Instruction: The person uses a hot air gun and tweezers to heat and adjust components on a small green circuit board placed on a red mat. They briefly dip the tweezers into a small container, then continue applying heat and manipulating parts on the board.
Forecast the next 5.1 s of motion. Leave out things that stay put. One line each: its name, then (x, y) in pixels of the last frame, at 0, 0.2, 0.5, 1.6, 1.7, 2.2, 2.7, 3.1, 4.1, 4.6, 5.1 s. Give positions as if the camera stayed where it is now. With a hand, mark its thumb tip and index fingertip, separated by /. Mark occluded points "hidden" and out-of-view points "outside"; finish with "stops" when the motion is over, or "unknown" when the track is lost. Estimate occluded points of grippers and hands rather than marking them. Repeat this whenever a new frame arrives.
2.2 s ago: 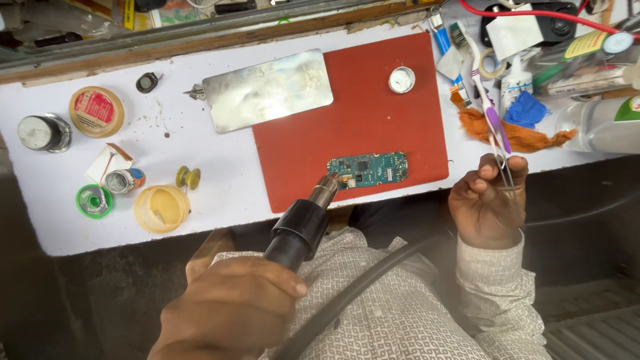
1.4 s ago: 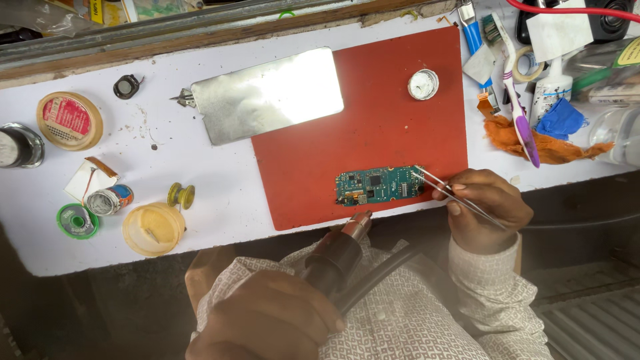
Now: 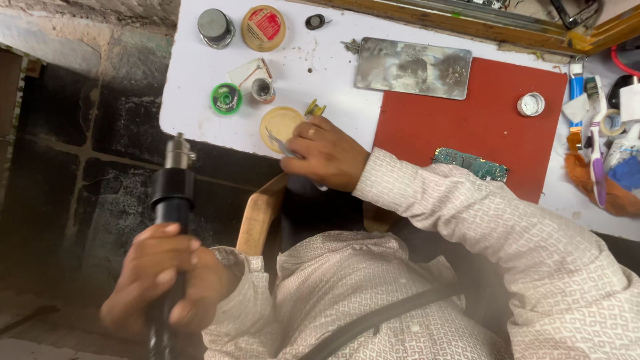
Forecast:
black hot air gun: (173, 200) (209, 198) (228, 202) (232, 191) (235, 189) (238, 185) (242, 182) (232, 178) (164, 221) (189, 221) (424, 204)
metal tweezers: (292, 155) (305, 192) (302, 265) (319, 236) (325, 206) (330, 205) (332, 229) (405, 164) (301, 72) (398, 80) (617, 233)
small open yellow plastic container: (282, 128) (288, 166) (284, 230) (285, 227) (289, 224) (295, 219) (299, 215) (289, 188) (284, 111) (286, 123) (286, 123)
left hand: (168, 314)/(154, 276) (261, 263)/(190, 202) (299, 244)/(247, 210) (296, 233)/(244, 205) (301, 242)/(249, 204) (309, 241)/(258, 199) (311, 247)/(264, 195) (300, 211)/(253, 174) (242, 264)/(209, 256) (255, 294)/(197, 291) (417, 300)/(390, 298)
right hand: (298, 166)/(289, 164) (332, 217)/(321, 214) (319, 282)/(311, 281) (342, 254)/(320, 238) (345, 233)/(329, 215) (349, 226)/(333, 208) (362, 245)/(348, 222) (407, 185)/(399, 161) (300, 98)/(292, 80) (402, 104)/(401, 88) (610, 236)/(609, 222)

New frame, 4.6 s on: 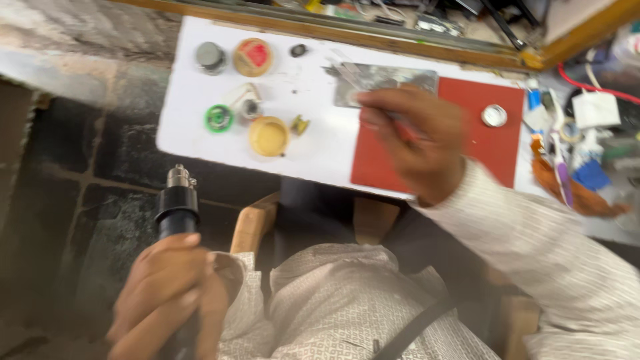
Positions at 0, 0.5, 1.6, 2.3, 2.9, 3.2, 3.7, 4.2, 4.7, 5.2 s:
black hot air gun: (178, 220) (391, 203) (419, 198) (425, 192) (427, 182) (408, 206) (415, 213) (412, 205) (445, 163) (417, 197)
metal tweezers: (368, 98) (586, 231) (495, 206) (484, 202) (507, 209) (515, 216) (507, 220) stops
left hand: (238, 288)/(183, 282) (383, 285)/(361, 287) (404, 268)/(381, 267) (412, 263)/(379, 257) (431, 237)/(416, 242) (392, 261)/(382, 264) (395, 261)/(382, 265) (400, 261)/(380, 269) (468, 189)/(425, 216) (399, 248)/(368, 260)
right hand: (373, 119)/(371, 105) (580, 234)/(578, 222) (459, 215)/(482, 199) (453, 212)/(470, 193) (480, 213)/(494, 203) (501, 218)/(506, 206) (494, 216)/(507, 208) (490, 210)/(503, 204) stops

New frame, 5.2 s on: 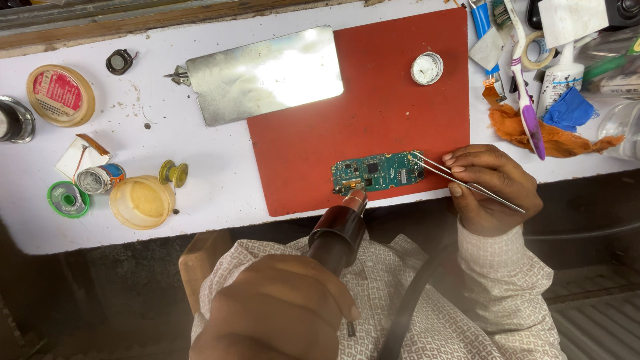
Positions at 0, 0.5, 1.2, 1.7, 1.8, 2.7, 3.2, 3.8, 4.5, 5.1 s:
black hot air gun: (335, 238) (339, 243) (343, 240) (340, 238) (337, 235) (336, 236) (336, 240) (331, 245) (324, 247) (325, 247)
metal tweezers: (468, 183) (472, 181) (472, 182) (472, 181) (471, 181) (468, 181) (457, 207) (446, 201) (422, 201) (421, 200)
left hand: outside/(289, 352) outside outside/(296, 358) outside/(292, 354) outside/(281, 352) outside/(286, 354) outside/(271, 357) outside outside outside
right hand: (447, 176)/(456, 168) (451, 175)/(459, 167) (451, 176)/(460, 167) (449, 177)/(457, 167) (449, 176)/(458, 166) (446, 177)/(454, 166) (441, 211)/(448, 193) (431, 199)/(437, 187) (406, 202)/(416, 184) (405, 199)/(415, 184)

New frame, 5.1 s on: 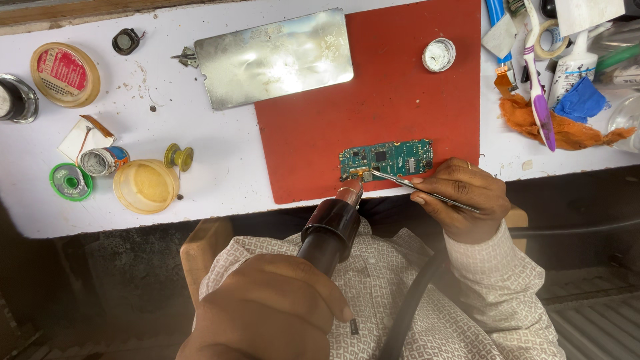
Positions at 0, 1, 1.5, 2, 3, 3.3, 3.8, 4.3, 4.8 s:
black hot air gun: (329, 232) (344, 223) (340, 220) (344, 222) (348, 226) (343, 223) (350, 224) (348, 224) (345, 226)
metal tweezers: (425, 192) (456, 186) stops
left hand: outside/(284, 354) outside/(291, 346) outside/(283, 341) (311, 358)/(289, 343) outside/(297, 356) outside/(283, 351) outside/(309, 352) (346, 310)/(294, 336) outside/(284, 350)
right hand: (409, 192)/(420, 175) (441, 185)/(457, 171) stops

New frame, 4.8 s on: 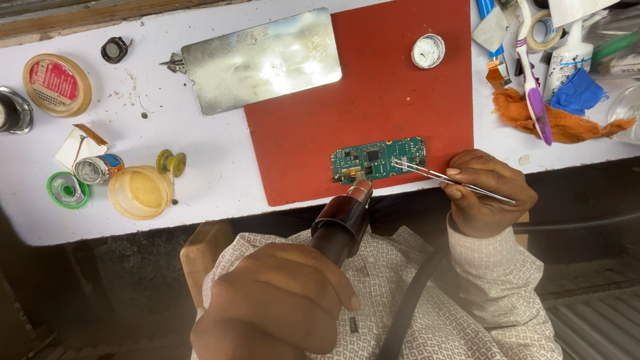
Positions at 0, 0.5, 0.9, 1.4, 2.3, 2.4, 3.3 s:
left hand: outside/(279, 353) outside/(277, 350) outside/(277, 347) outside/(277, 342) stops

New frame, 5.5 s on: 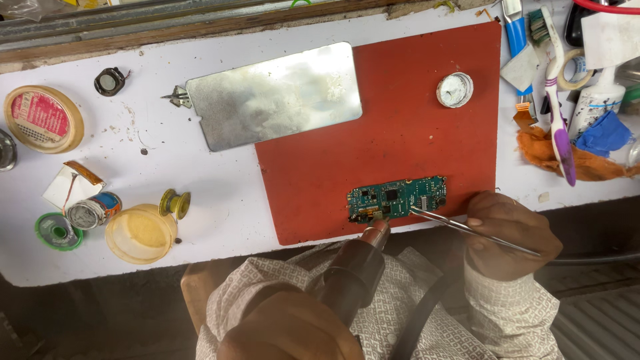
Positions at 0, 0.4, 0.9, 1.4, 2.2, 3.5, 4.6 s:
black hot air gun: (352, 274) (353, 279) (350, 302) (347, 290) (347, 291) (345, 276) (345, 277)
metal tweezers: (474, 232) (471, 226) (440, 226) (434, 224) (455, 221) (448, 230) (446, 231)
right hand: (465, 237)/(474, 219) (458, 227)/(469, 213) (422, 226)/(437, 213) (415, 224)/(429, 211) (437, 223)/(452, 208) (432, 224)/(444, 219) (430, 226)/(442, 219)

